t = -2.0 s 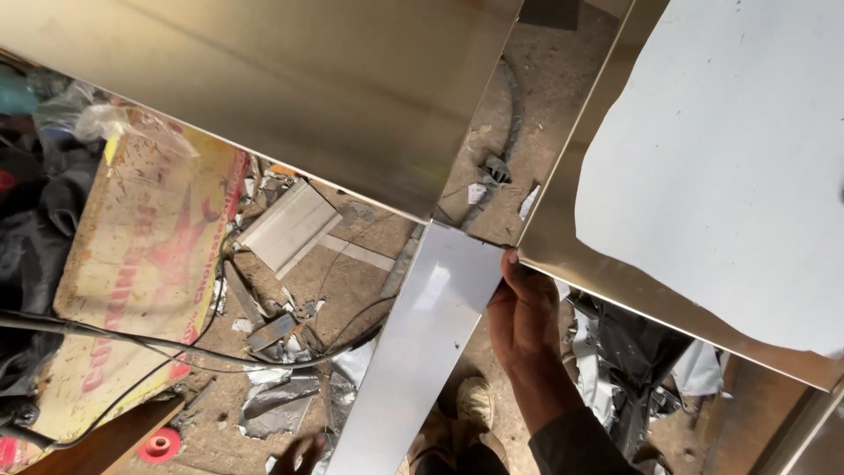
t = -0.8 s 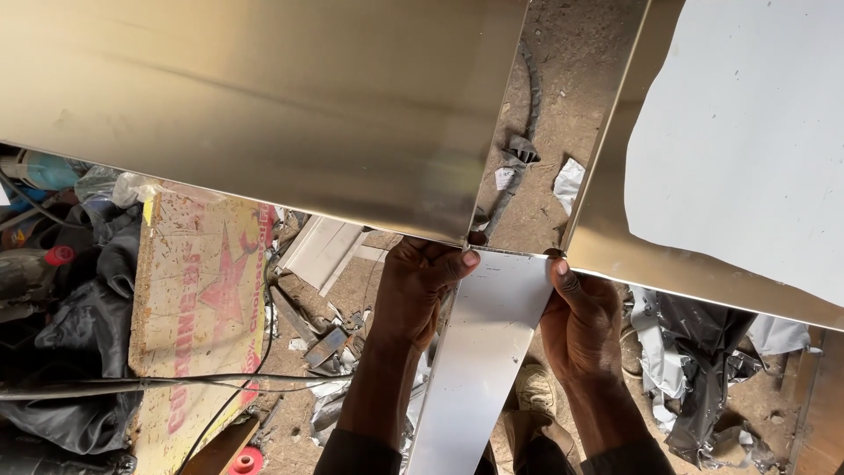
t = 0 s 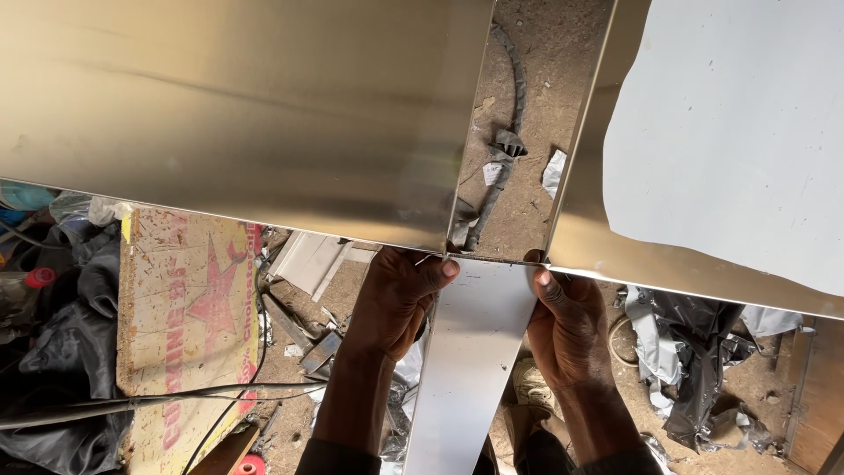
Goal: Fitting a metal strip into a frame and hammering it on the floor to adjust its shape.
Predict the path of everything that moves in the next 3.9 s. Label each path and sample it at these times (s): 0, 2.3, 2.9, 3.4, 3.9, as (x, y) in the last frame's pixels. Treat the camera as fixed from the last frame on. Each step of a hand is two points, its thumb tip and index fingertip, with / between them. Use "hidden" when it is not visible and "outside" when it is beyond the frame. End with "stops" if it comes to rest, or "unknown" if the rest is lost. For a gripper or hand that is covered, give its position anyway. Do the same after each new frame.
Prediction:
long metal strip with white film: (468, 363) hidden outside (418, 445) (447, 435)
ball-peen hammer with wooden handle: hidden hidden (611, 438) (584, 428) (567, 399)

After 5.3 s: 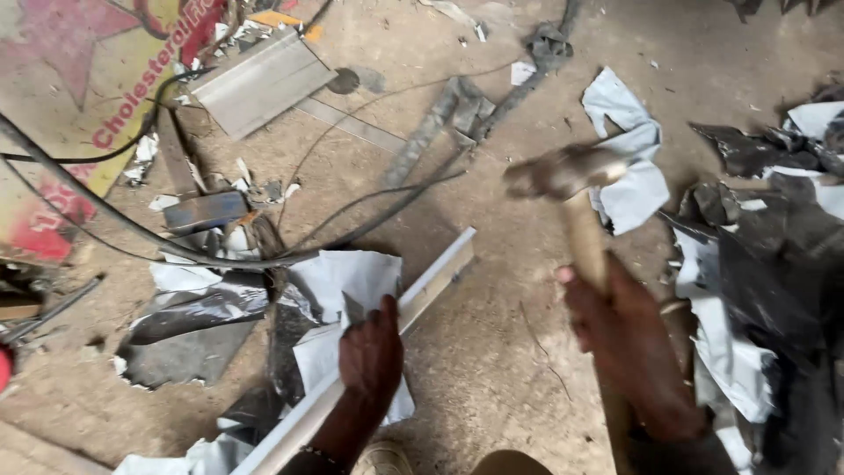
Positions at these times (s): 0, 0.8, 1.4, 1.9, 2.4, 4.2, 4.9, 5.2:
long metal strip with white film: (346, 369) (361, 386) (362, 382) (366, 376) (364, 368) (366, 371) (361, 361) (372, 348)
ball-peen hammer with wooden handle: (589, 257) (673, 206) (655, 211) (598, 261) (696, 224) (537, 289) (742, 255) (609, 233)
left hand: (388, 327)/(391, 305) (401, 339)/(406, 317) (405, 339)/(408, 317) (396, 348)/(404, 315) (388, 331)/(399, 315) (407, 336)/(412, 310) (382, 334)/(389, 318) (386, 332)/(395, 311)
right hand: (568, 274)/(585, 296) (623, 226)/(633, 235) (601, 237)/(612, 244) (568, 274)/(573, 283) (638, 232)/(652, 275) (530, 321)/(532, 293) (801, 221)/(713, 213) (569, 280)/(574, 283)

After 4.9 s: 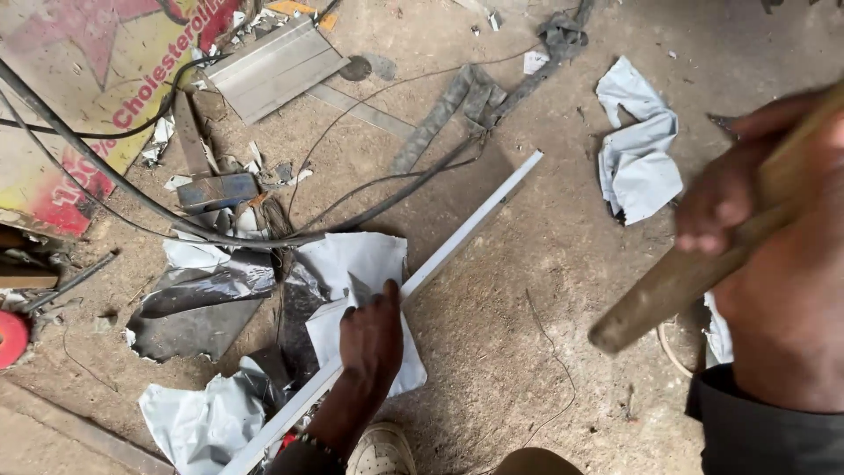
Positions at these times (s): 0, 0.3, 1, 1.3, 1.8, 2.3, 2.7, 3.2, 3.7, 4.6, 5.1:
long metal strip with white film: (363, 340) (374, 328) (357, 331) (347, 332) (359, 323) (372, 322) (379, 307) (361, 301) (353, 296) (386, 277) (374, 276)
ball-peen hammer with wooden handle: (752, 211) (616, 213) (579, 220) (542, 241) (509, 274) (549, 283) (686, 215) (519, 236) (495, 288) (718, 233) (580, 242)
left hand: (384, 315)/(392, 299) (388, 313)/(398, 292) (380, 301)/(386, 285) (381, 299)/(384, 272) (387, 305)/(397, 286) (340, 358)/(350, 340) (360, 323)/(371, 313) (357, 314)/(362, 296) (356, 300)/(357, 292) (392, 272)/(408, 250) (393, 257)/(401, 235)
right hand: (814, 170)/(722, 170) (574, 261)/(579, 265) (536, 234)/(545, 233) (536, 257)/(547, 246) (505, 299)/(504, 284) (527, 309)/(534, 306) (770, 136)/(711, 188) (509, 260)/(515, 250) (475, 311)/(472, 298) (701, 168)/(711, 241) (558, 237)/(564, 262)

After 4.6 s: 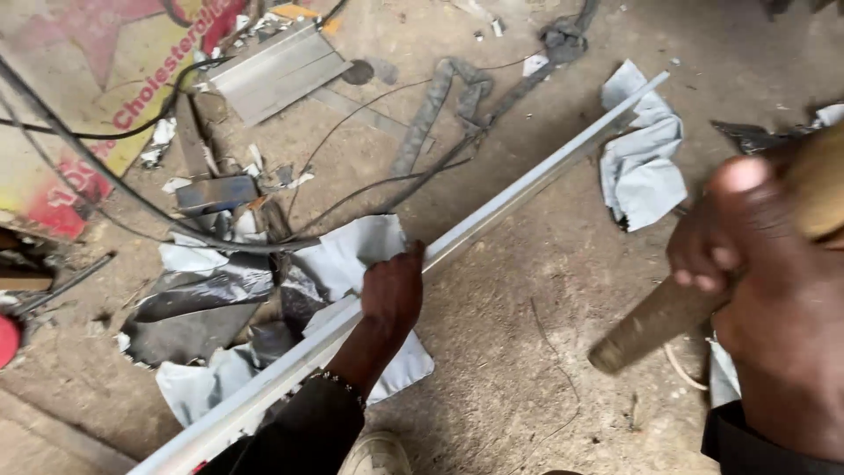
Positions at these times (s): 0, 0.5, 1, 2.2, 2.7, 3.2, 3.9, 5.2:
long metal strip with white film: (389, 284) (376, 283) (410, 266) (383, 271) (374, 266) (377, 276) (359, 276) (417, 258)
ball-peen hammer with wooden handle: (745, 244) (591, 251) (712, 158) (686, 135) (507, 250) (471, 270) (505, 238) (567, 241)
left hand: (395, 278)/(412, 257) (396, 263)/(405, 241) (406, 273)/(414, 258) (372, 288)/(387, 259) (340, 300)/(350, 269) (353, 295)/(364, 279) (302, 327)/(325, 289) (375, 286)/(394, 257)
right hand: (728, 175)/(737, 252) (568, 245)/(574, 271) (603, 214)/(607, 226) (613, 190)/(614, 214) (488, 282)/(482, 262) (476, 285)/(456, 264) (459, 253)/(457, 259) (527, 272)/(543, 279)

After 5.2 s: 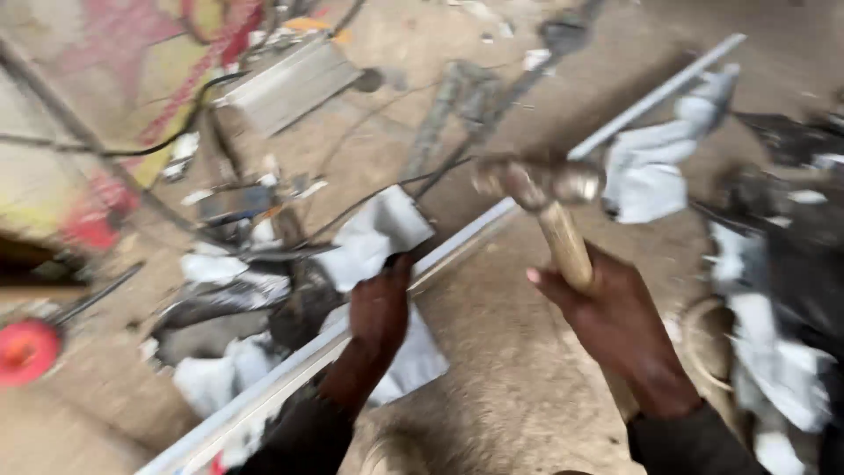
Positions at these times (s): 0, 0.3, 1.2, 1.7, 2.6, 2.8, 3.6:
long metal strip with white film: (425, 268) (432, 269) (448, 300) (448, 331) (403, 336) (412, 339) (420, 332)
ball-peen hammer with wooden handle: (567, 251) (666, 229) (606, 357) (629, 355) (648, 322) (739, 265) (822, 266)
left hand: (385, 296)/(402, 267) (388, 294)/(403, 274) (443, 358)/(445, 340) (290, 436)/(297, 428) (399, 359)/(381, 335) (414, 360)/(402, 338) (400, 356)/(402, 350)
right hand: (528, 283)/(545, 289) (550, 236)/(558, 258) (566, 362)/(588, 391) (588, 366)/(604, 391) (605, 326)/(624, 354) (686, 273)/(680, 271) outside

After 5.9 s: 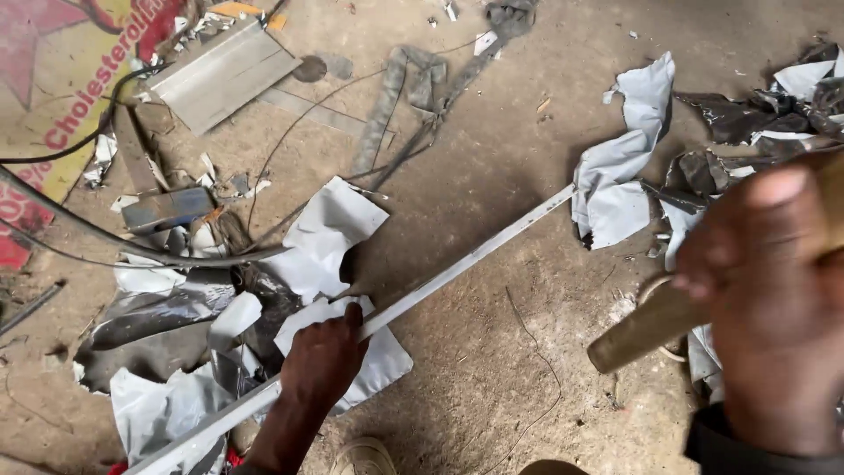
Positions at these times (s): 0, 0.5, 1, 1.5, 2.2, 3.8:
long metal strip with white film: (350, 338) (310, 347) (317, 352) (320, 328) (329, 328) (331, 325)
ball-peen hammer with wooden handle: (732, 264) (609, 225) (559, 283) (667, 201) (649, 191) (715, 271)
left hand: (367, 340)/(353, 316) (367, 328)/(355, 295) (360, 332)/(354, 296) (376, 285)/(389, 264) (391, 284)/(390, 267) (387, 296)/(369, 279)
right hand: (747, 192)/(711, 256) (591, 242)/(581, 246) (537, 284)/(534, 282) (645, 166)/(608, 196) (594, 202)/(588, 238) (707, 184)/(681, 184)

